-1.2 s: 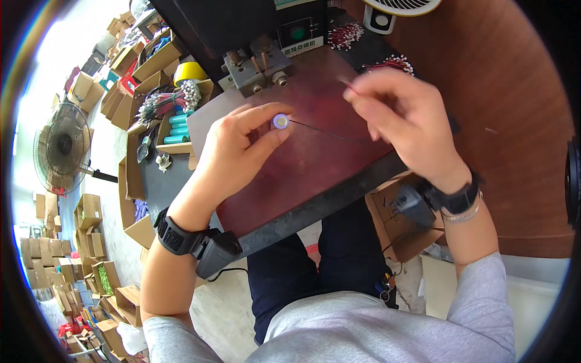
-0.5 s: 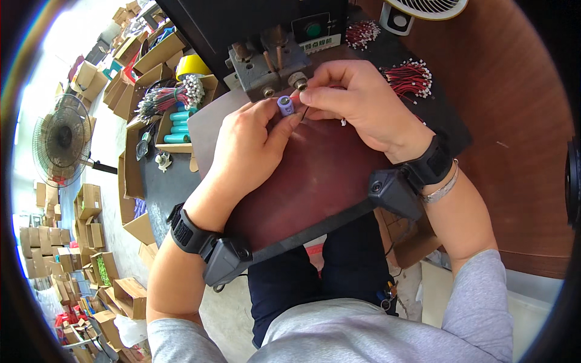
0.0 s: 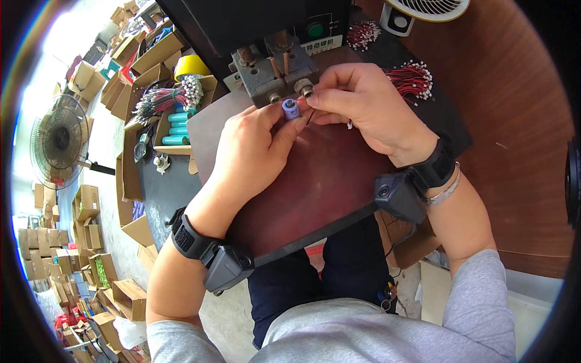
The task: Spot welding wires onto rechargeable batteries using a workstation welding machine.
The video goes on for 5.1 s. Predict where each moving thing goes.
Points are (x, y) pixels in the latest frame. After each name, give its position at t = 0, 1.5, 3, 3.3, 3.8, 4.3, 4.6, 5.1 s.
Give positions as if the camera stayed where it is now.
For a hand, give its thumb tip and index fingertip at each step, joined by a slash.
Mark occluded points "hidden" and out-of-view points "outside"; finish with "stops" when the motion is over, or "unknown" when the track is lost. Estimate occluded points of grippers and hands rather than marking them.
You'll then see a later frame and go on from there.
purple cylindrical battery: (290, 109) (291, 113) (297, 116) (292, 110) (290, 109) (413, 152) (443, 233) hidden
red and black wire lead with white connector: (312, 113) (313, 114) (315, 116) (314, 114) (311, 114) (435, 156) (450, 233) hidden
left hand: (298, 124)/(288, 117) (298, 125)/(288, 127) (300, 129)/(290, 123) (297, 124)/(293, 115) (296, 126)/(284, 122) (297, 133)/(291, 114) (289, 122)/(282, 111) (289, 131)/(284, 123)
right hand: (311, 98)/(312, 101) (313, 101)/(312, 104) (312, 100)/(309, 105) (312, 98)/(308, 104) (310, 98)/(307, 103) (444, 158)/(440, 159) (457, 227)/(457, 226) (407, 119)/(408, 112)

